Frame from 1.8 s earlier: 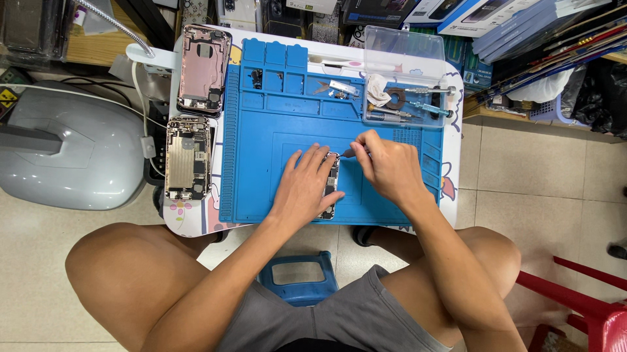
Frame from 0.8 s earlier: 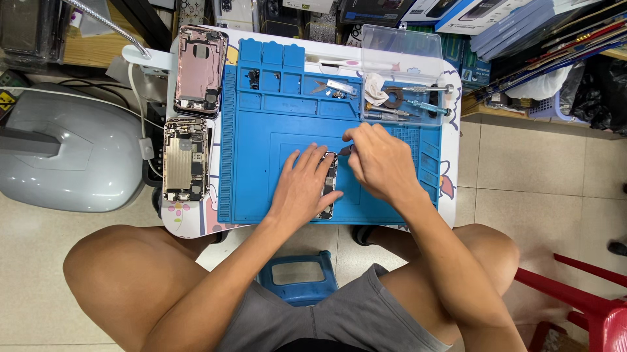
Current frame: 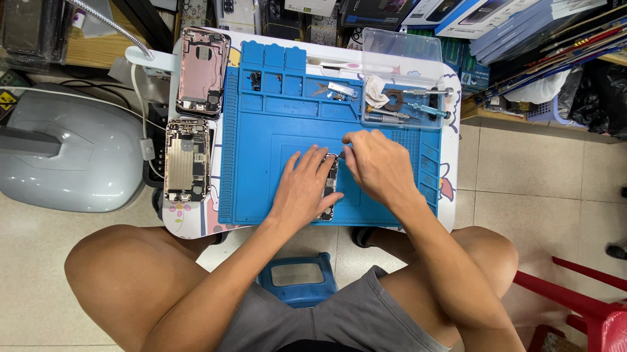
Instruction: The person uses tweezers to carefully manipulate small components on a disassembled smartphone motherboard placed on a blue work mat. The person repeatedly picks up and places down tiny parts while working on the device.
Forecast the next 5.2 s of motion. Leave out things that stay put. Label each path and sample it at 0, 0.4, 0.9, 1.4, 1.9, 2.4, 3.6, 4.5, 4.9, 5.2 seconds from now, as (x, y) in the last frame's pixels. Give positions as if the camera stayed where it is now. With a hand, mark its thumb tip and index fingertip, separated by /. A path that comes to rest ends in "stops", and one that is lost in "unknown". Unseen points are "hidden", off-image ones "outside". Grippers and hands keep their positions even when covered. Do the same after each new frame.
right hand: (349, 146)/(348, 142) (349, 146)/(347, 142) (352, 148)/(347, 139) (347, 152)/(356, 144) (347, 162)/(346, 155) (344, 160)/(347, 151) (349, 157)/(348, 153) stops

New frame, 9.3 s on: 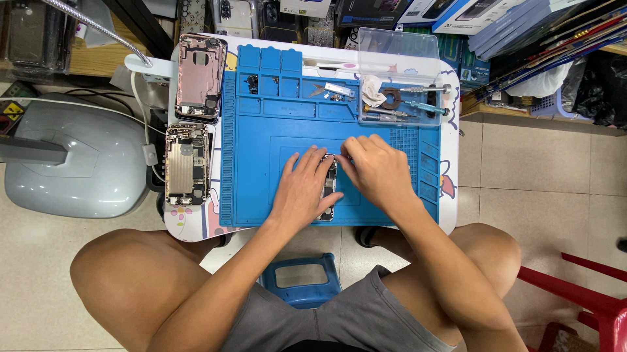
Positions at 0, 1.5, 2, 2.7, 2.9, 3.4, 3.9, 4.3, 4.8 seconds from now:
silver precision screwdriver: (349, 157) hidden hidden (344, 157) (349, 156) (372, 150) (420, 105) (426, 105) (422, 113)
right hand: (345, 158)/(348, 156) (340, 160)/(345, 161) (338, 163)/(341, 162) (345, 162)/(341, 153) (344, 159)/(348, 151) (360, 151)/(363, 144) (417, 111)/(417, 99) (421, 110)/(422, 100) (419, 118)/(417, 108)

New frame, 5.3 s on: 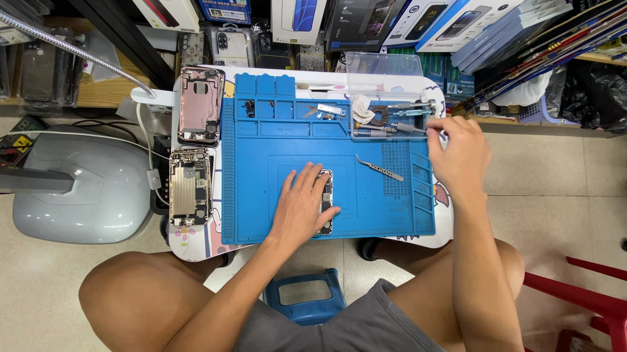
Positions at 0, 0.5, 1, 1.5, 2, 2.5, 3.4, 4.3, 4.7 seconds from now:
silver precision screwdriver: (410, 129) (405, 128) (405, 128) (413, 121) (390, 120) (398, 123) (413, 129) stops
curved metal tweezers: (380, 169) (380, 169) (380, 169) (380, 169) (380, 169) (380, 169) (379, 170) (378, 178) (356, 178)
left hand: (340, 209)/(328, 176) (339, 209)/(328, 176) (339, 208)/(329, 176) (340, 208)/(328, 176) (339, 209)/(329, 176) (340, 208)/(329, 176) (340, 208)/(329, 177) (327, 175)/(326, 175) (326, 174)/(325, 175)
right hand: (431, 131)/(428, 127) (422, 133)/(422, 130) (415, 131)/(413, 127) (427, 127)/(428, 122) (393, 126)/(394, 121) (386, 119)/(389, 120) (381, 178)/(383, 168) (363, 178)/(362, 171) (343, 178)/(339, 173)

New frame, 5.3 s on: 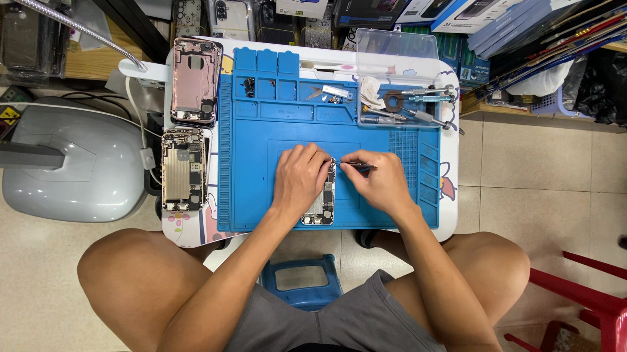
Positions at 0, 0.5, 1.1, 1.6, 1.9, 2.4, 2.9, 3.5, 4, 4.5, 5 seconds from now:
curved metal tweezers: (358, 165) (357, 163) (369, 157) (369, 160) (362, 162) (367, 163) (354, 170) stops
right hand: (346, 165)/(343, 161) (344, 164)/(342, 160) (353, 170)/(357, 142) (368, 152)/(357, 150) (354, 162)/(354, 158) (355, 158)/(349, 156) (344, 167)/(345, 169) stops

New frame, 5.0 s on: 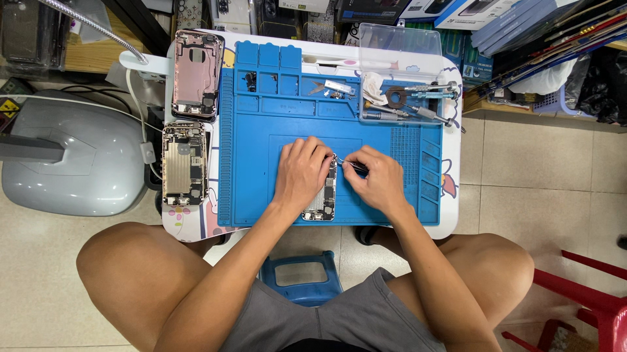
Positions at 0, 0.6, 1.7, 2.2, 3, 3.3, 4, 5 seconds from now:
curved metal tweezers: (355, 166) (352, 169) (343, 171) (352, 170) (354, 169) (355, 169) (353, 169) (343, 171)

